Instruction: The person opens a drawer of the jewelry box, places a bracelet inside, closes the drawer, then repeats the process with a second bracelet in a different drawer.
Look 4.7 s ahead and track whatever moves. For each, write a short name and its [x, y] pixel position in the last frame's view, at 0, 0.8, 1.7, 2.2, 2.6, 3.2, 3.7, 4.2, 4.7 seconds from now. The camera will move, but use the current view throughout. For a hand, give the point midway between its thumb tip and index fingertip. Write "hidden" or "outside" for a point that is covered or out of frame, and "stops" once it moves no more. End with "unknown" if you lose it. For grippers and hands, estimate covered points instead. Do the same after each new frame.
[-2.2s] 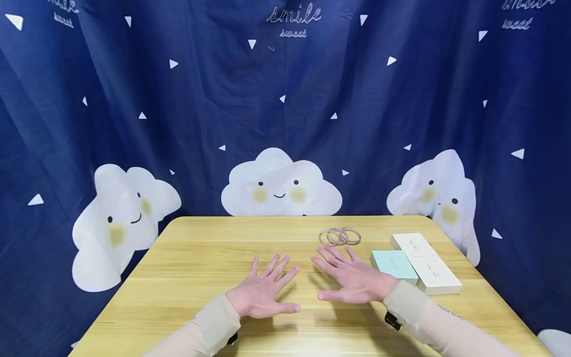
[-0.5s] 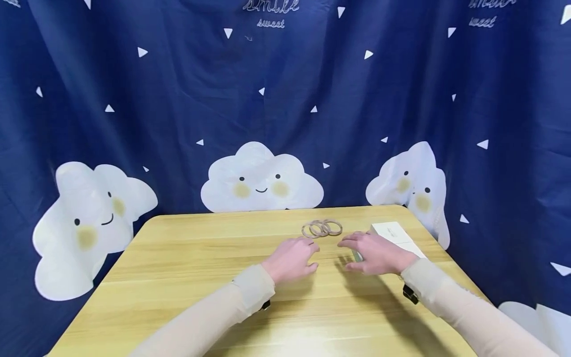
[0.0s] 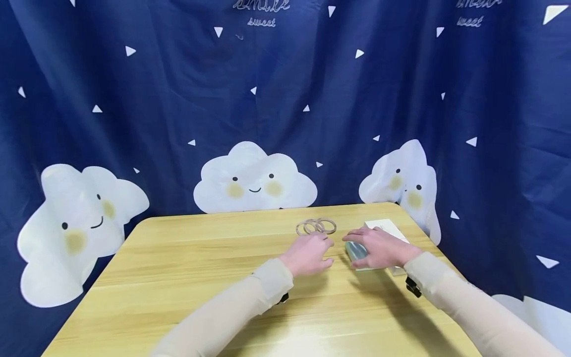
mint green jewelry box with drawer: [360, 254] [360, 254] [365, 253] [367, 253] [367, 253] [365, 253] [358, 251] [342, 253] [329, 256]
left hand: [331, 254] [346, 250] [357, 253] [360, 253] [360, 253] [357, 253] [349, 252] [336, 250] [323, 251]
right hand: [346, 254] [357, 253] [360, 254] [362, 255] [363, 255] [360, 255] [353, 253] [340, 253] [325, 254]

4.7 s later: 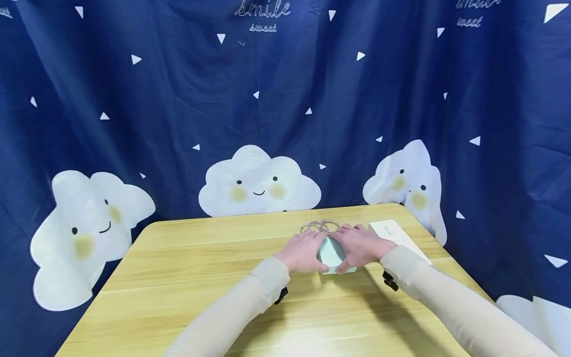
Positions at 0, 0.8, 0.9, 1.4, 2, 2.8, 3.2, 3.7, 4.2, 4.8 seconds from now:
mint green jewelry box with drawer: [333, 255] [307, 258] [304, 258] [287, 259] [267, 260] [246, 265] [237, 267] stops
left hand: [328, 252] [302, 255] [300, 256] [283, 257] [262, 259] [238, 263] [230, 266] [226, 269] [228, 265] [231, 249]
right hand: [330, 255] [304, 259] [302, 259] [286, 262] [265, 264] [244, 268] [237, 271] [232, 272] [240, 264] [267, 259]

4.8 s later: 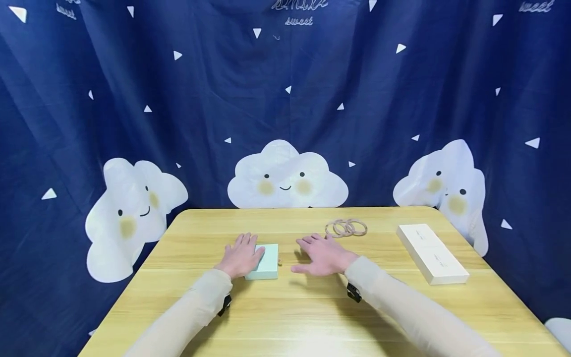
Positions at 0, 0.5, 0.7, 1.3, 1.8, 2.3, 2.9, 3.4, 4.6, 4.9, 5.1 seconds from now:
right hand: [293, 254] [297, 254] [298, 255] [305, 256] [303, 258] [297, 258] [293, 260] [284, 262] [278, 264] stops

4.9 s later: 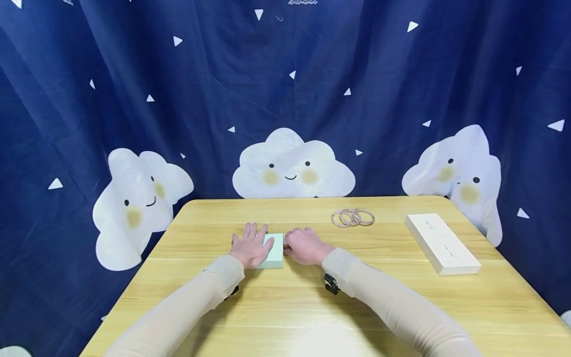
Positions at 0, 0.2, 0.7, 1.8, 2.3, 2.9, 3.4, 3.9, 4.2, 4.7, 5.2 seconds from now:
right hand: [283, 255] [283, 254] [286, 255] [289, 255] [293, 254] [302, 253] [305, 253] [309, 253] stops

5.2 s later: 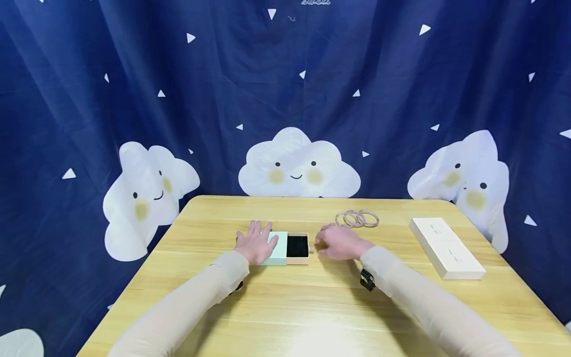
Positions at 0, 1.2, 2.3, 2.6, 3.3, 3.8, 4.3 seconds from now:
pale pink bangle bracelet: [368, 219] [368, 219] [368, 219] [353, 219] stops
right hand: [316, 250] [346, 225] [356, 221] stops

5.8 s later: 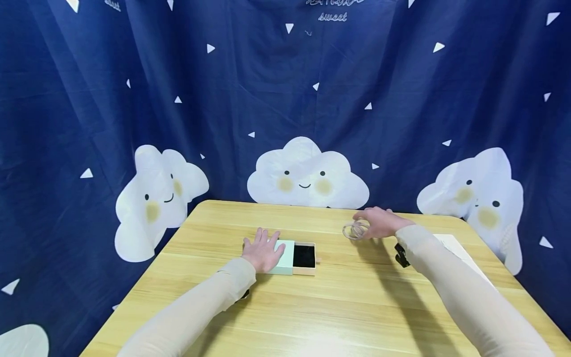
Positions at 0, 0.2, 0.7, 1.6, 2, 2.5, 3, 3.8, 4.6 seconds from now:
pale pink bangle bracelet: [361, 227] [358, 228] [349, 232] [336, 237] [328, 240] [320, 246] [311, 249] [305, 253] [302, 254]
right hand: [356, 230] [352, 232] [344, 236] [330, 241] [323, 246] [313, 250] [306, 253] [301, 255] [299, 259]

